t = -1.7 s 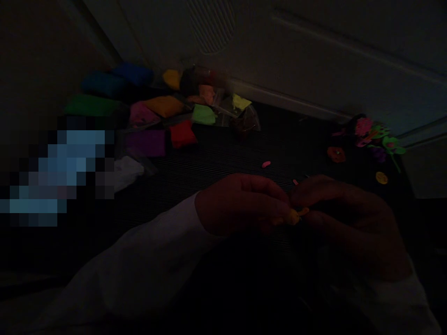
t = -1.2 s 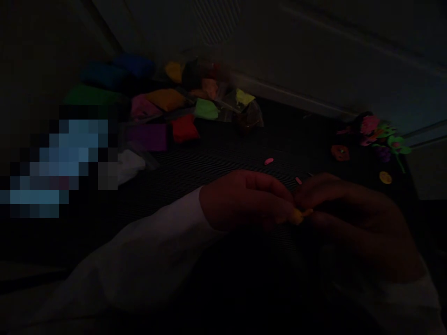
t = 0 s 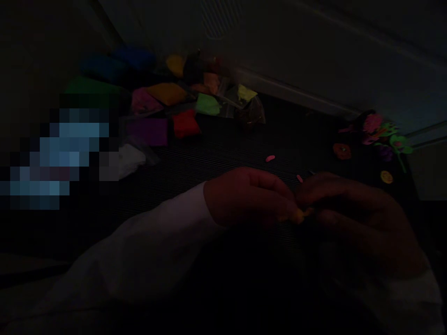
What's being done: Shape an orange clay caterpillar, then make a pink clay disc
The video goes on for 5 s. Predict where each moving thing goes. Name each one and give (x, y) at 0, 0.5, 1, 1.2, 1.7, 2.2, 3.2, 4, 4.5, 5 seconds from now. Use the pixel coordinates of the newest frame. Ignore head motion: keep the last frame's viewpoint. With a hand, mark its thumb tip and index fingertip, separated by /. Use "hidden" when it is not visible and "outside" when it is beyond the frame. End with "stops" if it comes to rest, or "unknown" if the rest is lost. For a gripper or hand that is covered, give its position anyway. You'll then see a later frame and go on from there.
orange clay caterpillar: (293, 216) (274, 187) (282, 185) (292, 187) (306, 182) (308, 186) (305, 184) (305, 184) (303, 188) (281, 178)
left hand: (299, 212)/(301, 208) (301, 197)/(297, 193) (300, 192)/(310, 178) (294, 198)/(312, 179) (304, 198)/(319, 196) (310, 200)/(331, 205) (298, 192)/(313, 186) (297, 193)/(314, 187) (297, 196)/(313, 181) (296, 184)/(306, 165)
right hand: (312, 216)/(302, 203) (316, 206)/(310, 188) (313, 213)/(338, 181) (309, 212)/(326, 187) (307, 213)/(322, 186) (309, 209)/(320, 189) (308, 199)/(320, 182) (306, 201)/(317, 184) (307, 200)/(312, 187) unknown

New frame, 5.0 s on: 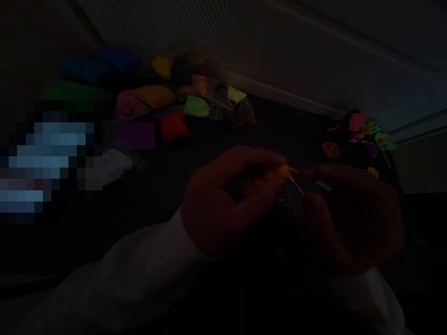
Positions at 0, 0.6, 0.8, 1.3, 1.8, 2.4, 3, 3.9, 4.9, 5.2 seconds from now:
orange clay caterpillar: (269, 179) (283, 179) (279, 181) (257, 184) stops
tiny orange clay strip: hidden hidden hidden hidden hidden hidden (274, 229) (276, 233) (285, 222) (286, 225)
left hand: (280, 184)/(288, 165) (282, 180)/(282, 165) (278, 176)/(281, 169) (262, 150)/(260, 153) (260, 149)/(263, 150) (285, 227)/(284, 222) (274, 231)/(274, 231) (276, 234)/(271, 232) (271, 228)/(262, 221) (265, 221)/(253, 221)

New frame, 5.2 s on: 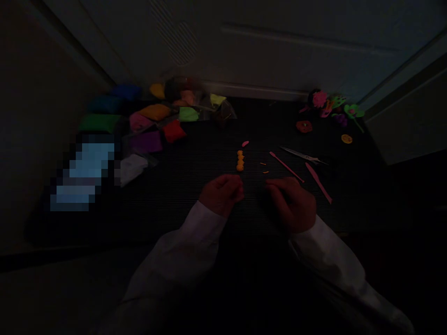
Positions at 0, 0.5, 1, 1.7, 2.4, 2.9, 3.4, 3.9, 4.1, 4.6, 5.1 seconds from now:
tiny orange clay strip: (266, 183) (266, 189) (265, 194) hidden hidden hidden hidden (269, 188) (268, 187) (255, 184) (255, 183)
left hand: (244, 177)/(239, 183) (243, 175)/(237, 183) (241, 176)/(235, 182) (241, 175)/(235, 182) (240, 169)/(236, 187) (260, 179)/(260, 176) (258, 176)/(266, 165) (254, 170)/(259, 160) (255, 171)/(257, 164) (252, 182)/(254, 182) (251, 183)/(252, 182)
right hand: (271, 192)/(266, 185) (266, 196)/(273, 200) (271, 205)/(272, 195) (272, 208)/(267, 190) (270, 209)/(267, 189) (270, 209)/(263, 192) (277, 203)/(272, 185) (278, 197)/(275, 185) (272, 192)/(271, 186) (261, 190)/(259, 183) (256, 190)/(256, 181)

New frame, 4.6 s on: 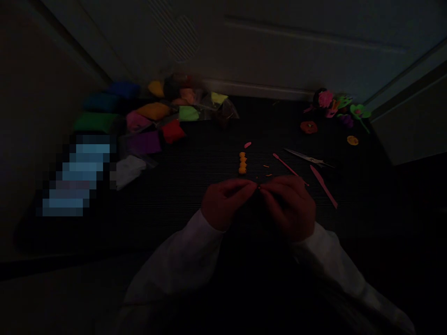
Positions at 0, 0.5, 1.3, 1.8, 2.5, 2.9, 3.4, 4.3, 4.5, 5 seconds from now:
orange clay caterpillar: (242, 163) (242, 163) (242, 163) (242, 163) (242, 163) (242, 163) (237, 155) (210, 164) stops
tiny orange clay strip: (259, 189) (259, 187) (258, 187) (258, 188) (258, 187) (243, 175) (220, 168) (210, 163) hidden hidden
left hand: (255, 187)/(257, 186) (254, 188)/(255, 187) (256, 190)/(254, 188) (255, 189)/(254, 187) (256, 190)/(255, 185) (240, 177)/(240, 174) (215, 167)/(216, 164) (208, 165)/(207, 163) stops
right hand: (266, 195)/(263, 188) (260, 195)/(260, 186) (261, 194)/(263, 188) (262, 194)/(261, 188) (260, 195)/(260, 189) (256, 165)/(257, 162) (238, 157)/(242, 154) (217, 173)/(214, 161) stops

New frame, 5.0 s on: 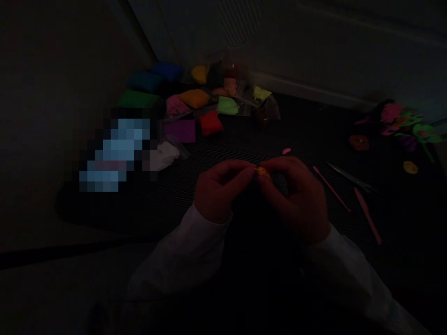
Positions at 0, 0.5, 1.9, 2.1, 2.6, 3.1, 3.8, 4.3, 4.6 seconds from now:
left hand: (255, 170)/(253, 168) (255, 170)/(254, 168) (251, 179)/(257, 165) stops

